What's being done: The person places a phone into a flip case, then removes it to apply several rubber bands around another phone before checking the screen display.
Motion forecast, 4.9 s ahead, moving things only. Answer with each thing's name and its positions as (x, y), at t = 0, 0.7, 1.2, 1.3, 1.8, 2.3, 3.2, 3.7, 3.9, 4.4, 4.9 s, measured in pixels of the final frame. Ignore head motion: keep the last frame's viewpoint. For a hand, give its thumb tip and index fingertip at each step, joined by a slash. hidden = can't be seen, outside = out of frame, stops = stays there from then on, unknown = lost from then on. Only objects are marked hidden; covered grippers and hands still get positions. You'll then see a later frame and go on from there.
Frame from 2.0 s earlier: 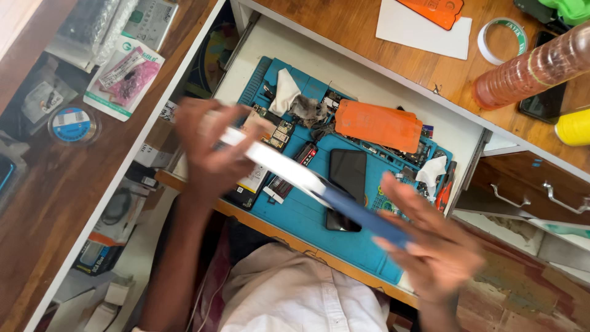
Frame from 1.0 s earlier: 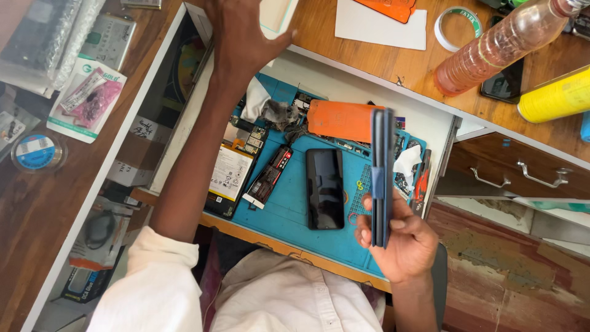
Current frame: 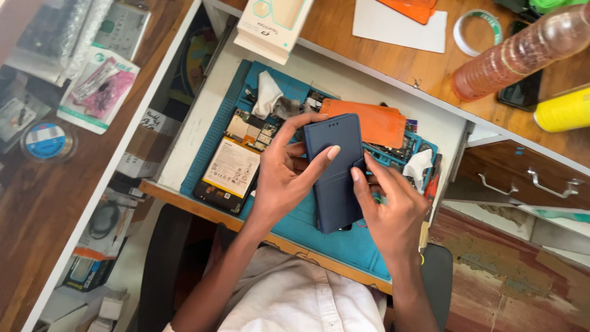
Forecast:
navy blue flip case: (336, 172) (308, 196) (280, 207) (277, 202) (256, 196) (263, 208) (273, 191) (278, 205) (283, 208) (277, 218) (283, 226)
blue smartphone with black screen: (332, 194) (332, 194) (332, 194) (332, 194) (332, 194) (331, 176) (365, 205) (371, 260) (405, 248) (330, 290) (315, 222)
white foam insert sheet: hidden (326, 201) (290, 244) (285, 262) (357, 239) (352, 228) stops
left hand: (334, 150)/(323, 117) (247, 135)/(277, 151) (242, 131)/(267, 155) (233, 129)/(257, 153) (200, 130)/(229, 154) (209, 131)/(234, 162) (209, 158)/(237, 160) (231, 146)/(253, 160) (241, 150)/(258, 167) (241, 154)/(265, 162) (258, 161)/(285, 161)
right hand: (354, 173)/(365, 154) (382, 168)/(372, 160) (309, 207)/(330, 174) (328, 214)/(342, 190) (372, 201)/(380, 185) (327, 199)/(352, 163) (369, 214)/(382, 179) (421, 269)/(426, 235) (459, 212)/(436, 207) (350, 258)/(311, 251) (320, 225)/(350, 185)

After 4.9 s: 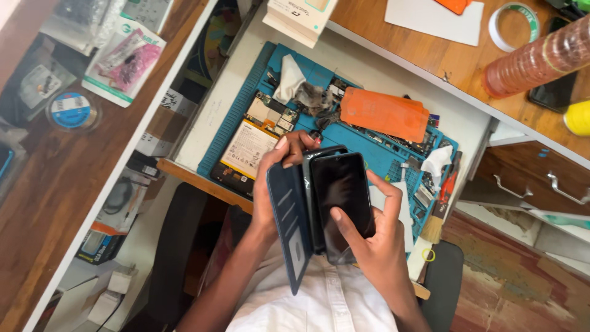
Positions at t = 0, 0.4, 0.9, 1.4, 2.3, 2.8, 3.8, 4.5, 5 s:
navy blue flip case: (302, 210) (308, 209) (327, 197) (325, 209) (336, 195) (362, 215) (344, 198) (329, 193) (339, 185)
blue smartphone with black screen: (342, 207) (336, 194) (340, 196) (345, 186) (346, 167) (316, 214) (360, 190) (360, 191) (368, 191)
left hand: (282, 142)/(308, 145) (286, 142)/(302, 162) (329, 177)/(342, 152) (304, 160)/(318, 152) (294, 164)/(302, 140) (313, 202)/(313, 176) (308, 167)/(317, 148) (321, 163)/(309, 117) (337, 159)/(348, 132)
right hand: (338, 213)/(371, 175) (334, 200)/(362, 170) (333, 211)/(352, 171) (395, 213)/(394, 183) (382, 195)/(381, 180) (407, 205)/(414, 192) (368, 211)/(376, 187) (382, 184)/(381, 207) (400, 191)/(392, 214)

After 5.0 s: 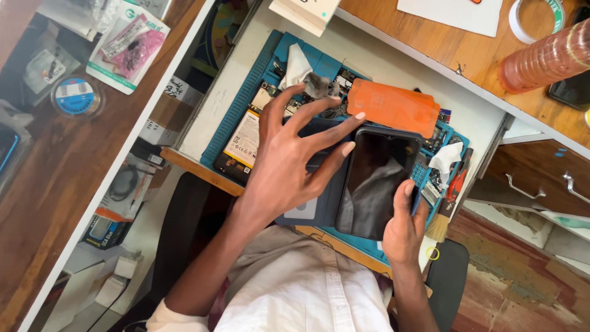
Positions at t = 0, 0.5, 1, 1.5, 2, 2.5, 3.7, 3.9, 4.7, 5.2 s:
navy blue flip case: (345, 177) (350, 181) (350, 185) (343, 188) (340, 175) (321, 221) (309, 238) (318, 236) (361, 187) (386, 194)
blue smartphone with black screen: (376, 184) (374, 187) (376, 197) (374, 194) (378, 186) (348, 212) (343, 208) (355, 198) (375, 169) (398, 152)
left hand: (344, 149)/(357, 121) (346, 156)/(356, 123) (343, 167)/(360, 133) (326, 162)/(353, 139) (309, 165)/(260, 122) (334, 175)/(349, 149) (334, 182)/(359, 163) (348, 190)/(371, 156) (362, 172)/(377, 124) (393, 164)/(389, 127)
right hand: (408, 185)/(399, 208) (400, 190)/(393, 215) (393, 205)/(397, 225) (410, 198)/(403, 208) (418, 192)/(423, 172) (377, 193)/(374, 178) (321, 229)/(366, 171) (340, 216)/(371, 165) (397, 174)/(379, 129) (405, 158)/(397, 137)

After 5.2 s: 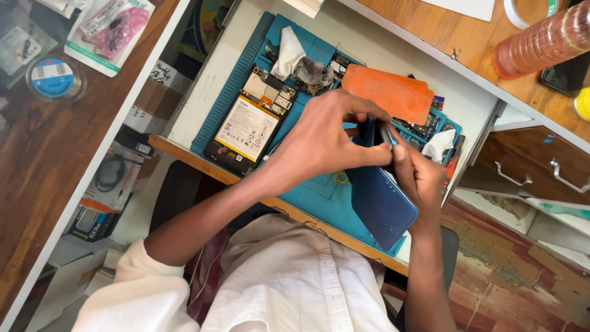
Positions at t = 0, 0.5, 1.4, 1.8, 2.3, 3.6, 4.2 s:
navy blue flip case: (380, 184) (373, 198) (330, 170) (354, 51) outside stops
blue smartphone with black screen: (391, 143) (394, 163) (426, 177) (460, 214) (361, 246) (367, 207) (372, 209)
left hand: (387, 153)/(383, 117) (381, 183)/(389, 128) (338, 186)/(338, 140) (320, 12)/outside unknown
right hand: (398, 148)/(390, 128) (389, 174)/(397, 145) (481, 194)/(475, 176) (515, 205)/(504, 182) (405, 212)/(335, 186) (411, 174)/(349, 159) (415, 177)/(356, 161)

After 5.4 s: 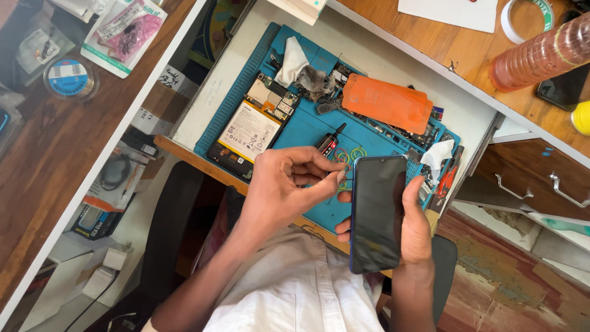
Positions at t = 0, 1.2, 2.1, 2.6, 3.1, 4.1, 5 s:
blue smartphone with black screen: (378, 214) (314, 229) (313, 208) (334, 173) (333, 169) (320, 162) (351, 201)
yellow rubber band: (389, 161) (389, 161) (398, 154) (369, 154) (365, 155) (345, 192) (397, 175)
left hand: (337, 178)/(339, 172) (299, 175)/(335, 159) (320, 175)/(315, 147) (364, 170)/(364, 160) (359, 167)/(355, 159) (331, 197)/(325, 186) (366, 196)/(374, 183)
right hand: (424, 180)/(358, 175) (355, 200)/(336, 204) (398, 164)/(400, 159) (373, 171)/(371, 171) (381, 169)/(374, 170) (363, 216)/(361, 207) (365, 226)/(372, 144)

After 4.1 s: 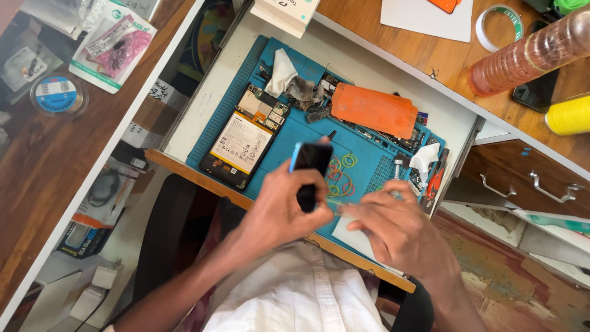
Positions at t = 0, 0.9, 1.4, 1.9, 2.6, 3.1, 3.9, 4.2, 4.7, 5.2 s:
blue smartphone with black screen: (312, 173) (343, 211) (338, 189) (332, 178) (327, 179) (325, 180) (337, 188) (343, 176) (311, 144) (342, 175)
yellow rubber band: (336, 207) (377, 198) (353, 204) (347, 179) (346, 176) (343, 169) (333, 171) (341, 157) (301, 128) (328, 168)
green rubber band: hidden hidden (387, 188) (387, 188) (387, 188) (387, 188) (393, 190) (364, 183) (417, 215) (410, 176)
left hand: (323, 208)/(317, 197) (358, 206)/(365, 192) (346, 185)/(362, 156) (341, 142)/(359, 129) (308, 120)/(361, 137) (273, 149)/(311, 150) (347, 205)/(335, 134) (363, 194)/(362, 180) (333, 167)/(329, 162) (337, 179)/(330, 125)
right hand: (355, 226)/(353, 217) (357, 237)/(362, 154) (334, 250)/(329, 219) (348, 246)/(332, 226) (386, 193)/(341, 196) (361, 217)/(355, 198) (394, 192)/(391, 184) (375, 192)/(378, 185) (422, 242)/(407, 216) (380, 201)/(411, 124)

